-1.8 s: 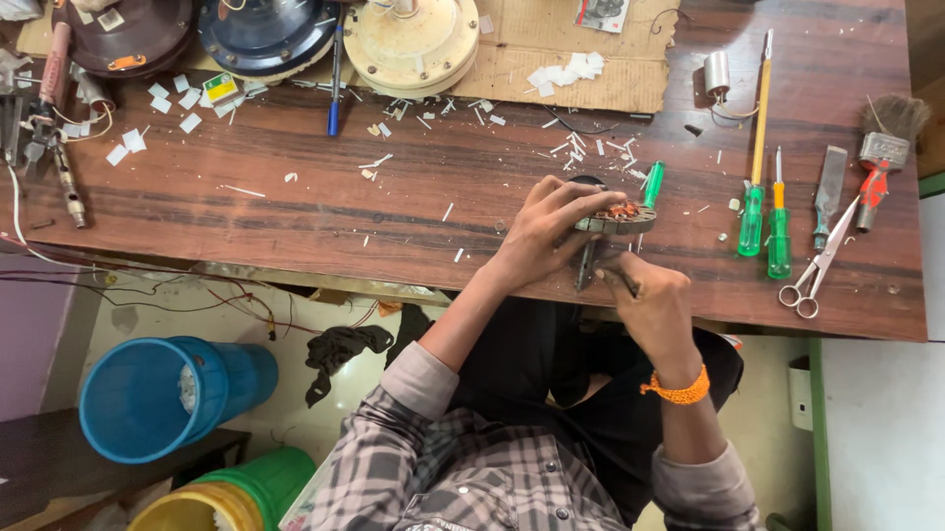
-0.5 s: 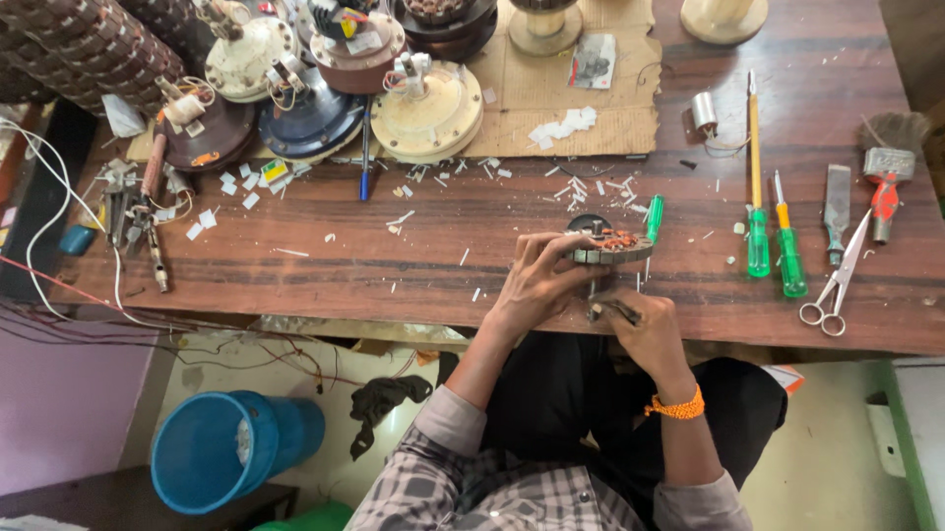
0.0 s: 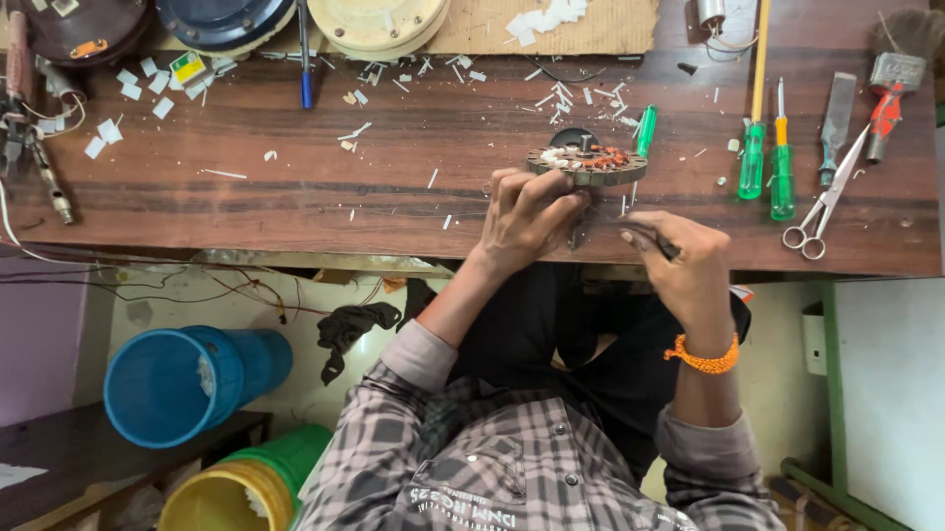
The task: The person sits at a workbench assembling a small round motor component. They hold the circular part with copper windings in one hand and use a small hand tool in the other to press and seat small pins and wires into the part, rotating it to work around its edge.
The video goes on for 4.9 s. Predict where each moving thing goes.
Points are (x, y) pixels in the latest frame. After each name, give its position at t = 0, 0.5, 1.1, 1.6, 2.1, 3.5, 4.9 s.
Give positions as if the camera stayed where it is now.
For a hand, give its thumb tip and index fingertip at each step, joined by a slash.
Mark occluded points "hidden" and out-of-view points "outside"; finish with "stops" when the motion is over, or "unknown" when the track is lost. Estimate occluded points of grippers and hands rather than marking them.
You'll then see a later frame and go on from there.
round motor stator with copper windings: (588, 165) (580, 164) (611, 170) (603, 168) (589, 164) (600, 169) (581, 164)
small dark hand tool: (653, 239) (622, 146) (694, 138) (626, 222) (641, 236) (661, 181) (610, 146)
left hand: (577, 208)/(578, 199) (582, 197)/(575, 194) (597, 190)/(602, 127) (586, 190)/(603, 128) (578, 214)/(574, 197) (590, 189)/(593, 119) (580, 193)/(581, 193)
right hand: (627, 229)/(630, 217) (599, 146)/(601, 136) (659, 135)/(665, 133) (599, 215)/(608, 212) (614, 224)/(618, 215) (631, 183)/(633, 174) (590, 147)/(585, 135)

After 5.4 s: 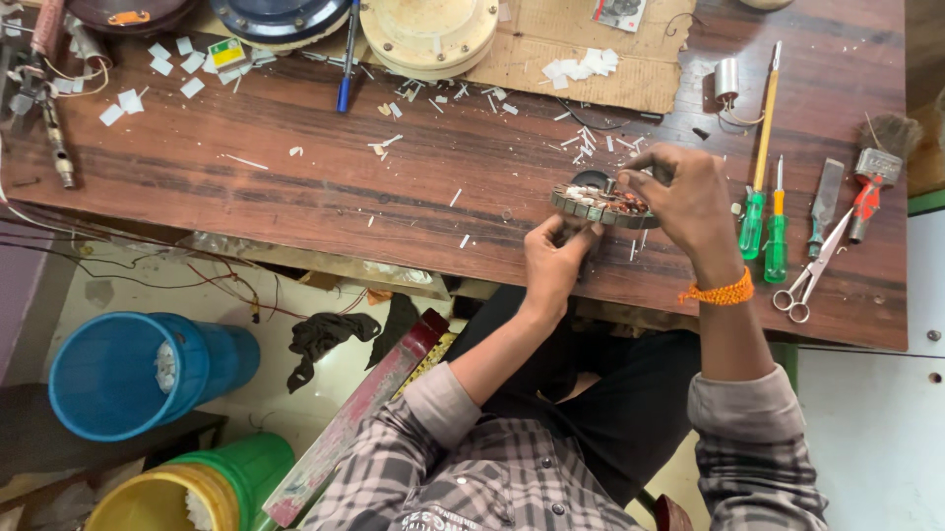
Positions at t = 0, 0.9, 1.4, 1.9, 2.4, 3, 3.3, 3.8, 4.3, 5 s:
round motor stator with copper windings: (604, 207) (621, 213) (627, 213) (619, 208) (605, 204) (614, 204) (631, 210) (627, 214) (633, 213) (609, 205)
small dark hand tool: (644, 174) (670, 246) (648, 257) (624, 293) (648, 247) (657, 176) (691, 176) (679, 247) (630, 277) (665, 252)
left hand: (598, 226)/(597, 227) (601, 230)/(631, 167) (607, 228)/(637, 195) (576, 252)/(607, 243) (595, 240)/(588, 233) (609, 221)/(605, 220) (614, 236)/(610, 206) (607, 229)/(632, 150) (587, 236)/(634, 211) (600, 242)/(591, 235)
right hand: (624, 175)/(629, 165) (640, 240)/(648, 234) (625, 247)/(624, 235) (602, 278)/(603, 273) (621, 236)/(627, 228) (637, 176)/(646, 166) (669, 171)/(677, 169) (645, 241)/(651, 236) (608, 260)/(612, 254) (638, 239)/(642, 231)

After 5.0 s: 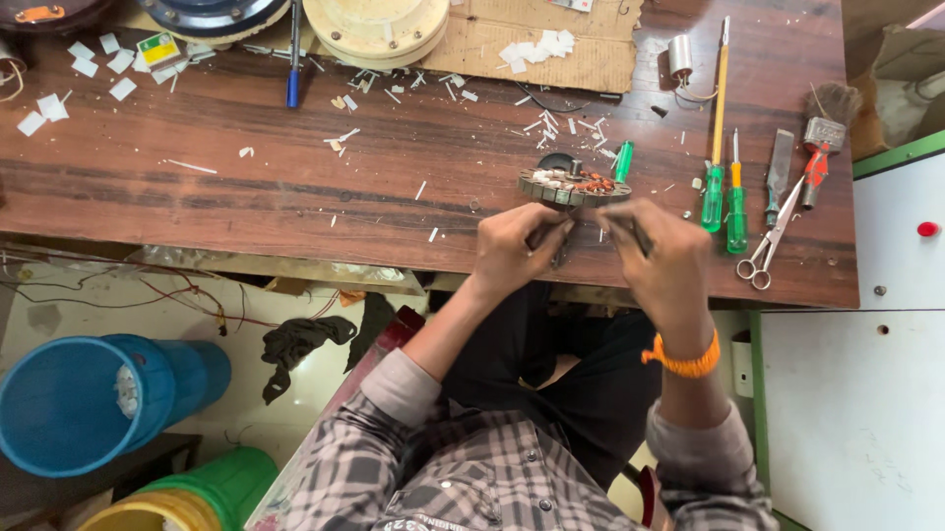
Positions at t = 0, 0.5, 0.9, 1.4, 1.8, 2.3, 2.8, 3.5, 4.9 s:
round motor stator with copper windings: (574, 187) (571, 188) (576, 188) (593, 194) (595, 193) (574, 188) (564, 187) (599, 195) (572, 187)
small dark hand tool: (631, 230) (609, 161) (651, 154) (648, 231) (609, 252) (633, 267) (607, 177) (671, 164) (623, 251)
left hand: (568, 224)/(559, 218) (571, 219)/(570, 223) (580, 220)/(571, 204) (578, 219)/(586, 144) (573, 220)/(594, 172) (556, 230)/(560, 219) (569, 219)/(564, 226) (578, 212)/(593, 161) (563, 231)/(563, 218)
right hand: (604, 219)/(607, 211) (587, 162)/(592, 155) (631, 146)/(638, 145) (615, 222)/(619, 214) (590, 241)/(593, 234) (606, 255)/(606, 242) (581, 173)/(584, 164) (644, 160)/(650, 159) (595, 245)/(600, 233)

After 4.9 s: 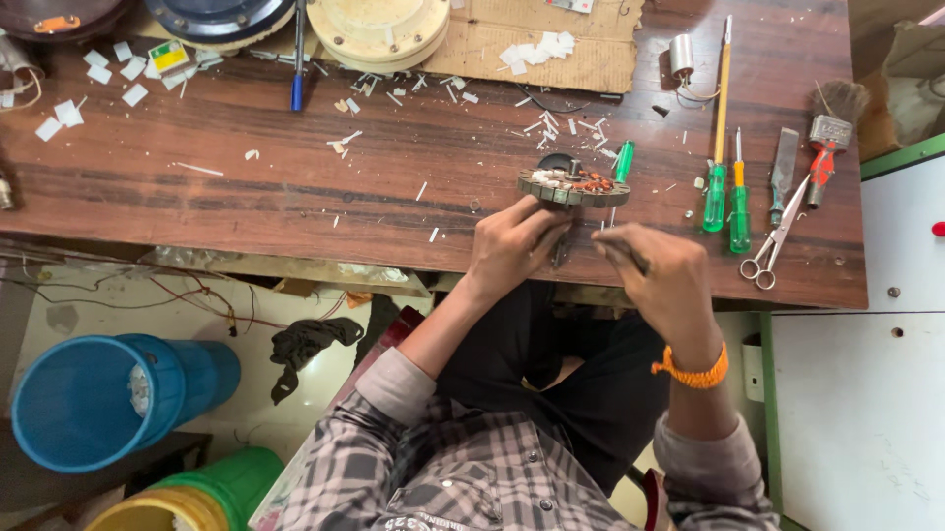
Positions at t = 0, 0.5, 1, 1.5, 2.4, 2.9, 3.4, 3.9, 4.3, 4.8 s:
round motor stator with copper windings: (574, 187) (571, 189) (599, 194) (594, 195) (573, 186) (559, 189) (573, 188) (590, 195) (594, 193) (572, 189)
small dark hand tool: (626, 251) (610, 165) (672, 165) (618, 252) (612, 239) (605, 175) (630, 158) (645, 219) (597, 263) (618, 240)
left hand: (566, 231)/(566, 218) (566, 214)/(567, 213) (579, 217)/(581, 175) (573, 215)/(587, 161) (563, 227)/(560, 219) (569, 222)/(566, 227) (569, 217)/(563, 209) (574, 219)/(589, 159) (561, 232)/(594, 211) (564, 231)/(556, 224)
right hand: (598, 245)/(602, 233) (588, 164)/(588, 157) (646, 159)/(653, 160) (590, 247)/(591, 236) (587, 233)/(589, 221) (583, 180)/(579, 169) (609, 157)/(617, 152) (614, 217)/(618, 213) (573, 254)/(582, 253) (588, 231)/(594, 223)

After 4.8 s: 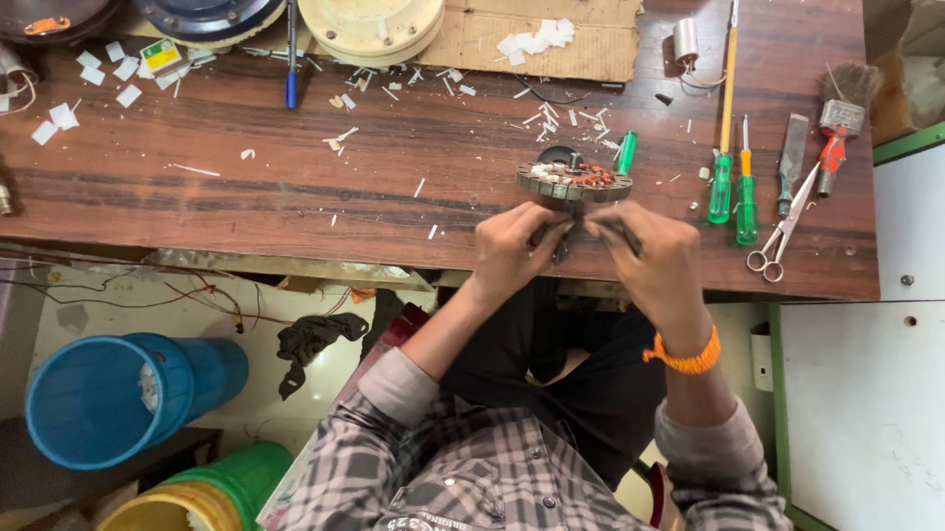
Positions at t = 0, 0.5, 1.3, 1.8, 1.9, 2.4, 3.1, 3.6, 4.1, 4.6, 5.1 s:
round motor stator with copper windings: (574, 181) (574, 181) (590, 185) (598, 184) (589, 184) (572, 178) (576, 178) (592, 185) (585, 182) (576, 179) (573, 179)
small dark hand tool: (622, 233) (619, 145) (642, 207) (602, 267) (612, 271) (605, 212) (647, 142) (644, 219) (602, 258) (629, 245) (616, 155)
left hand: (566, 224)/(558, 217) (571, 201)/(569, 201) (577, 206)/(590, 143) (558, 225)/(586, 213) (556, 227)/(577, 218) (564, 214)/(556, 206) (575, 211)/(565, 185) (578, 208)/(578, 131) (562, 225)/(589, 211) (564, 233)/(569, 218) (566, 205)/(567, 204)
right hand: (591, 224)/(597, 216) (596, 146)/(600, 140) (612, 206)/(616, 201) (580, 256)/(591, 259) (588, 264)/(592, 261) (582, 202)/(590, 197) (625, 133)/(634, 131) (615, 216)/(621, 210) (579, 254)/(582, 248) (600, 241)/(601, 229) (597, 155)/(596, 149)

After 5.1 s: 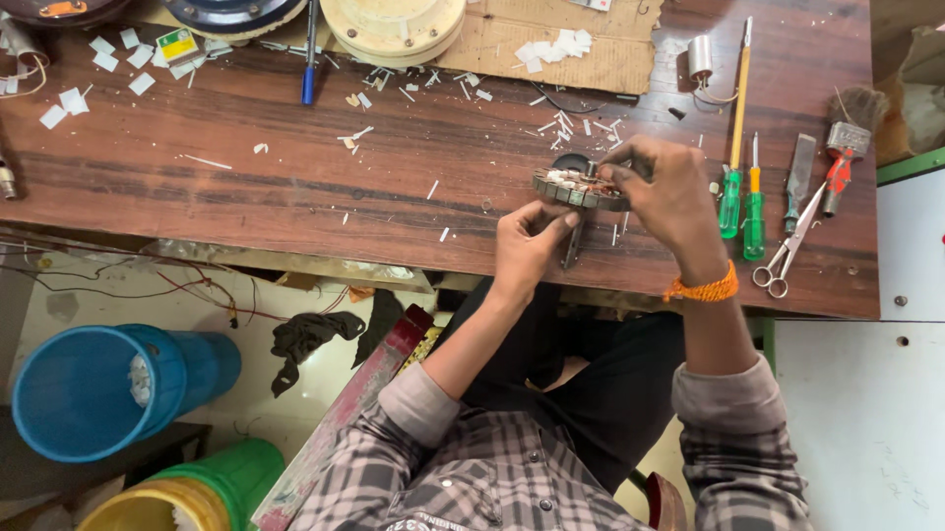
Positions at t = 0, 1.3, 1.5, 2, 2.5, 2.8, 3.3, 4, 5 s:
round motor stator with copper windings: (583, 189) (600, 195) (600, 194) (605, 194) (590, 189) (575, 187) (591, 188) (606, 197) (571, 188)
small dark hand tool: (628, 167) (623, 248) (630, 256) (598, 256) (626, 239) (622, 183) (653, 157) (635, 235) (622, 205)
left hand: (576, 214)/(576, 213) (570, 208)/(586, 152) (571, 207)/(585, 154) (557, 232)/(596, 219) (573, 235)/(571, 222) (580, 226)/(578, 220) (579, 209)/(573, 205) (583, 212)/(617, 171) (581, 222)/(577, 220)
right hand: (609, 166)/(608, 160) (607, 233)/(609, 225) (609, 240)/(607, 230) (586, 245)/(584, 239) (600, 228)/(604, 219) (595, 182)/(597, 173) (627, 154)/(637, 148) (606, 227)/(614, 218) (595, 197)/(603, 190)

